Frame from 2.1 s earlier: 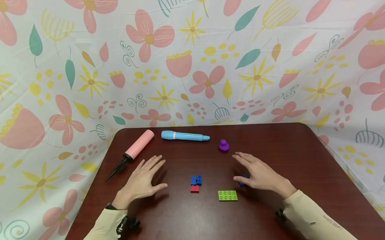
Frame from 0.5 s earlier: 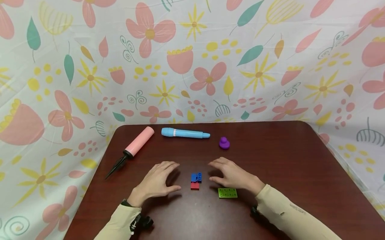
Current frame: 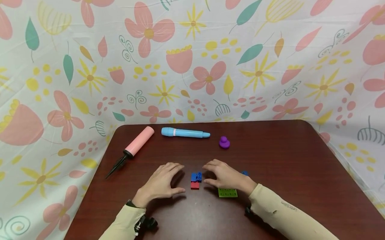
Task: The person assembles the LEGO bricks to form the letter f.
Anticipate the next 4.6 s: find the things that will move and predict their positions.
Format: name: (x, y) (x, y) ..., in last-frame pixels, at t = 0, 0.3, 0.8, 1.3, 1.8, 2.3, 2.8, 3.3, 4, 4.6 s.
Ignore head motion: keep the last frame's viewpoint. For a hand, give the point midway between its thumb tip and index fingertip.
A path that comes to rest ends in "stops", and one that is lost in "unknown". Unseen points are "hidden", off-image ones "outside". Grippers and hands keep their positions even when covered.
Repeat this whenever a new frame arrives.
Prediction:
left hand: (191, 178) (194, 179) (196, 180) (199, 181) (200, 181) (201, 179) stops

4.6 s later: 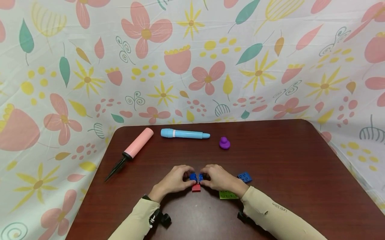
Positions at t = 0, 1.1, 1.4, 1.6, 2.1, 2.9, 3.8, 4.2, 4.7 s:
small blue LEGO brick: (201, 177) (201, 177) (200, 177) (201, 176) (199, 175) (196, 174) (193, 174) stops
right hand: (205, 179) (205, 179) (205, 178) (205, 178) (204, 176) (201, 176) (198, 176) stops

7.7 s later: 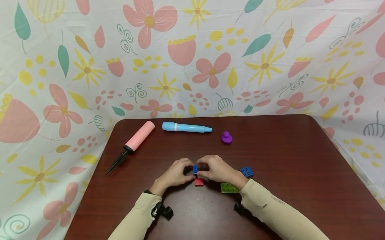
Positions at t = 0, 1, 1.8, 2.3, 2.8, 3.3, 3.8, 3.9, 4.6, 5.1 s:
lime green LEGO plate: (230, 188) (230, 188) (230, 188) (230, 188) (230, 188) (230, 188) (230, 188) (230, 188) (228, 185) (224, 181)
right hand: (203, 169) (221, 176) (229, 182) (231, 186) (233, 188) (233, 188) (234, 189) (234, 189) (232, 186) (228, 182)

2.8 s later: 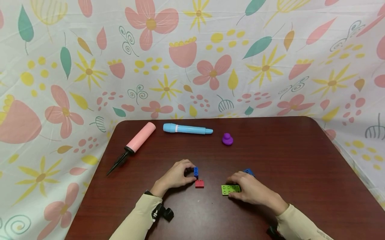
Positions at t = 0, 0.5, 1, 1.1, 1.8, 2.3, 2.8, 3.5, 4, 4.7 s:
lime green LEGO plate: (231, 190) (231, 190) (231, 189) (231, 190) (229, 187) (225, 182) (219, 178) (212, 174) (207, 172) (201, 171)
right hand: (233, 189) (234, 190) (235, 191) (235, 191) (233, 188) (229, 183) (223, 179) (216, 175) (211, 174) (206, 172)

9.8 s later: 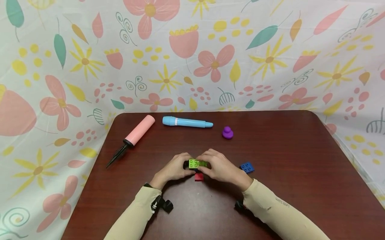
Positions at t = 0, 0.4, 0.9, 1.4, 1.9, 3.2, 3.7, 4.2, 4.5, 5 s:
small red LEGO brick: (199, 177) (199, 177) (199, 177) (199, 177) (199, 176) (199, 181) (201, 183) stops
right hand: (203, 165) (205, 169) (206, 173) (207, 177) (207, 177) (207, 181) (208, 183) stops

